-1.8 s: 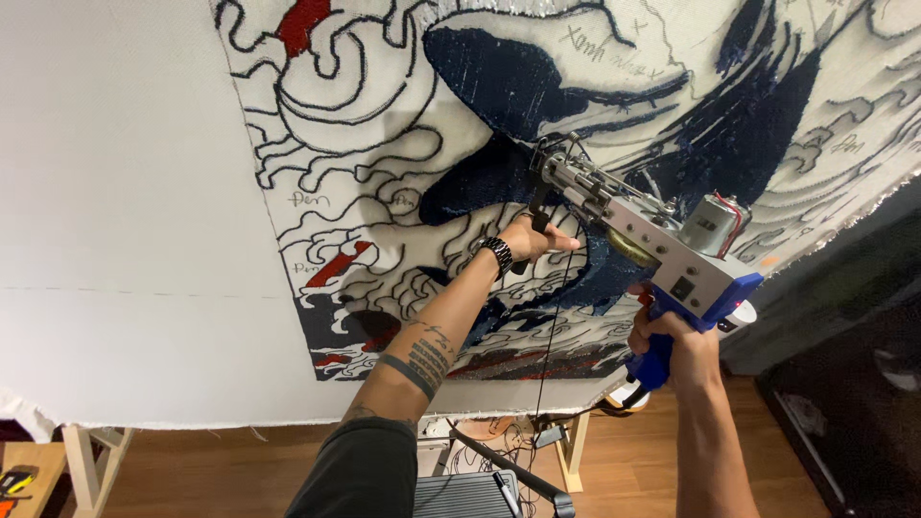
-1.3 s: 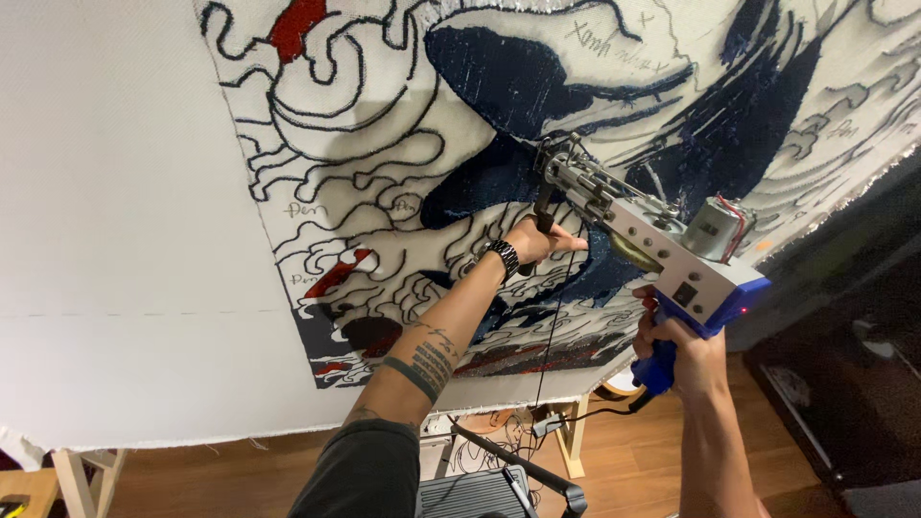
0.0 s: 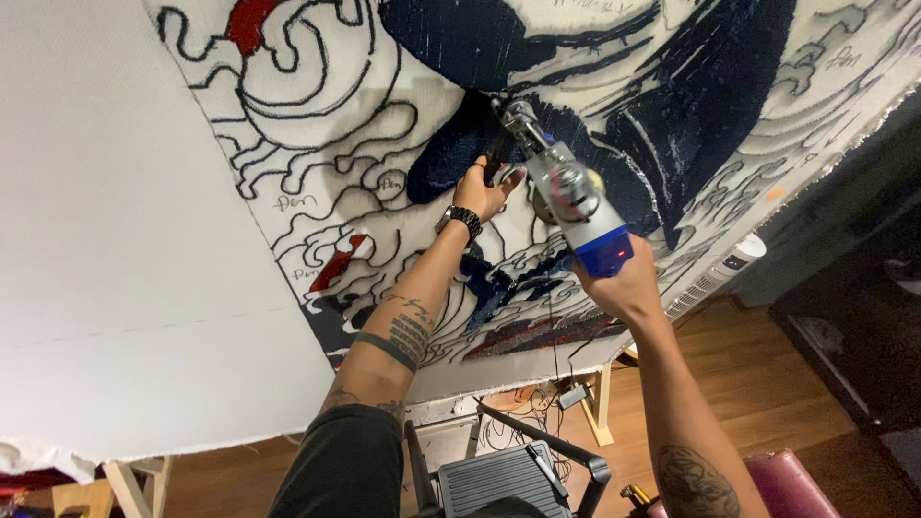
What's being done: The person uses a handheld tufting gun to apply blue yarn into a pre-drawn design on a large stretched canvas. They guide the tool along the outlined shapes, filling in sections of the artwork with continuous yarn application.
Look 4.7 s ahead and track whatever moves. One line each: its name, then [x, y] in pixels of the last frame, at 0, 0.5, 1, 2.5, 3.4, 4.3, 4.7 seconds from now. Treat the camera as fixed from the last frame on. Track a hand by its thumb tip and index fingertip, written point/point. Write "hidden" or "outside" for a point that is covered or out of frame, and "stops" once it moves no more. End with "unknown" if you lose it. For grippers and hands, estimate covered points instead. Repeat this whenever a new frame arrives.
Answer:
blue and silver tufting gun: [576, 204] [606, 194] [608, 203] [595, 193] [648, 227] [631, 215] [623, 209]
left hand: [521, 177]/[500, 173] [517, 172]/[496, 176] [509, 178]/[486, 167] [502, 161]/[490, 158] [568, 205]/[566, 201] [548, 205]/[549, 202] [545, 198]/[545, 195]
right hand: [571, 262]/[585, 265] [586, 244]/[583, 257] [583, 247]/[579, 242] [563, 256]/[570, 270] [628, 303]/[623, 274] [606, 283]/[609, 253] [602, 273]/[603, 254]

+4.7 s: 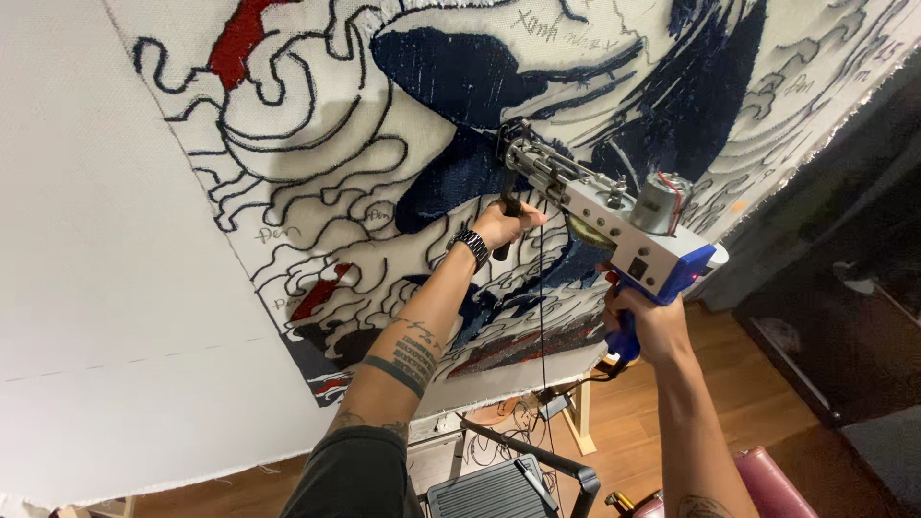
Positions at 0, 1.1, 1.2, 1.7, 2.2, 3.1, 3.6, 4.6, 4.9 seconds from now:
blue and silver tufting gun: [622, 235] [597, 218] [602, 221] [642, 241] [651, 264] [693, 280] [686, 283] [647, 242] [648, 242]
left hand: [541, 221]/[540, 217] [546, 195]/[536, 191] [547, 198]/[537, 193] [561, 224]/[561, 218] [569, 242]/[572, 229] [600, 258]/[606, 238] [586, 272]/[592, 274] [564, 211]/[558, 226] [569, 211]/[564, 224]
right hand: [609, 300]/[609, 282] [587, 279]/[589, 292] [590, 284]/[593, 280] [624, 308]/[631, 294] [638, 335]/[637, 314] [693, 365]/[678, 331] [693, 360]/[681, 330] [649, 319]/[626, 283] [649, 314]/[626, 279]

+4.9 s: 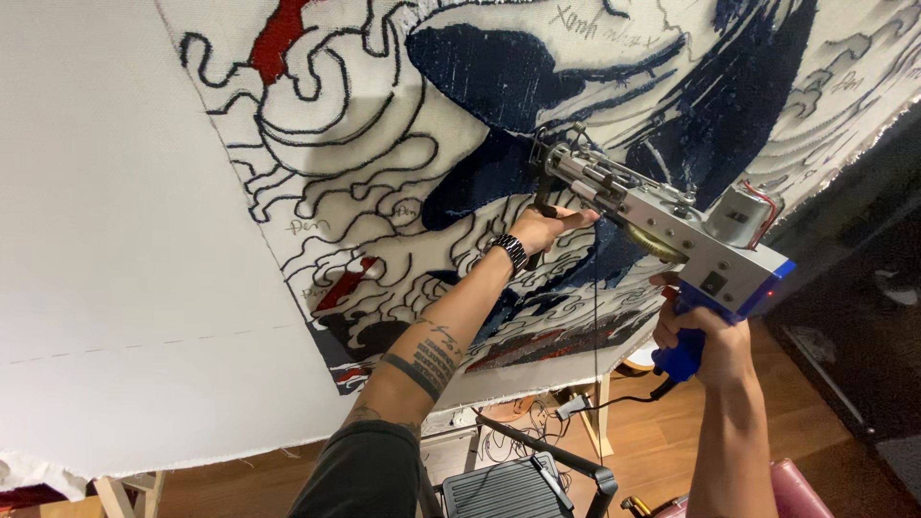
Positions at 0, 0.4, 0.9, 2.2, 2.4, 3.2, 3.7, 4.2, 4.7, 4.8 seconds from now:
blue and silver tufting gun: [678, 245] [675, 243] [638, 221] [645, 219] [662, 229] [711, 247] [712, 255] [735, 259] [701, 247] [696, 245]
left hand: [595, 211]/[589, 224] [589, 211]/[590, 222] [573, 198]/[562, 203] [565, 192]/[563, 188] [579, 209]/[579, 202] [610, 225]/[616, 218] [605, 236]/[619, 229] [620, 252]/[617, 256] [574, 262]/[563, 266] [570, 261]/[556, 269]
right hand: [676, 319]/[653, 282] [670, 315]/[650, 280] [621, 294]/[621, 285] [606, 280]/[619, 282] [641, 293]/[650, 274] [698, 324]/[679, 290] [701, 331]/[692, 313] [741, 350]/[718, 318] [710, 328]/[676, 283] [703, 325]/[673, 285]

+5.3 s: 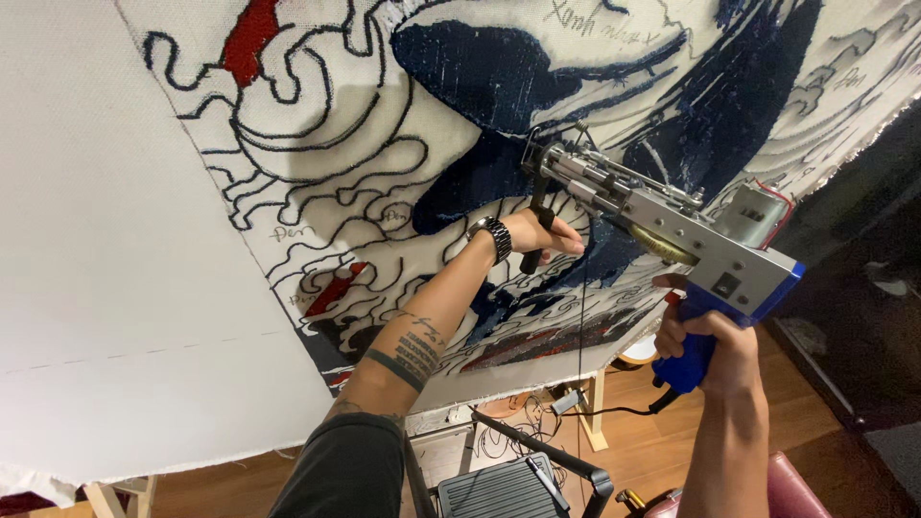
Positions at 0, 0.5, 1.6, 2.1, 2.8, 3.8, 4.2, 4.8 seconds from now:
blue and silver tufting gun: [688, 245] [677, 236] [627, 214] [621, 211] [647, 221] [682, 265] [666, 256] [659, 244]
left hand: [583, 249]/[581, 245] [579, 239]/[573, 240] [523, 193]/[521, 201] [525, 184]/[525, 193] [578, 215]/[554, 199] [581, 249]/[579, 252] [572, 253]/[567, 251] [569, 245]/[563, 241]
right hand: [688, 324]/[658, 282] [671, 312]/[646, 274] [593, 283]/[600, 302] [594, 282]/[604, 299] [615, 294]/[625, 307] [670, 349]/[652, 305] [652, 338]/[637, 294] [645, 325]/[629, 279]

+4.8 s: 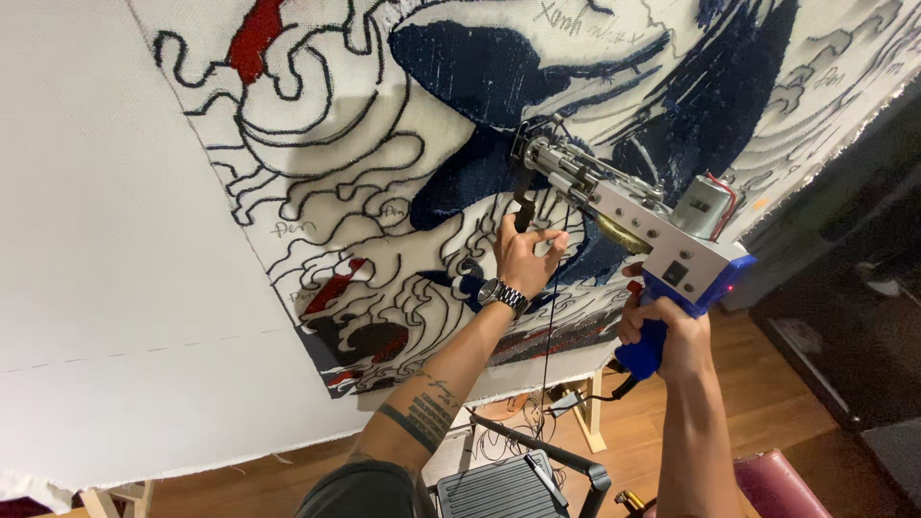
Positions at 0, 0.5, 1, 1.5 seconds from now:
blue and silver tufting gun: [651, 237] [631, 216] [611, 215] [608, 222]
left hand: [565, 241]/[559, 237] [559, 223]/[551, 221] [557, 214]/[546, 212] [559, 218]/[548, 206]
right hand: [638, 314]/[623, 271] [612, 286]/[604, 271] [593, 282]/[593, 269] [590, 284]/[589, 292]

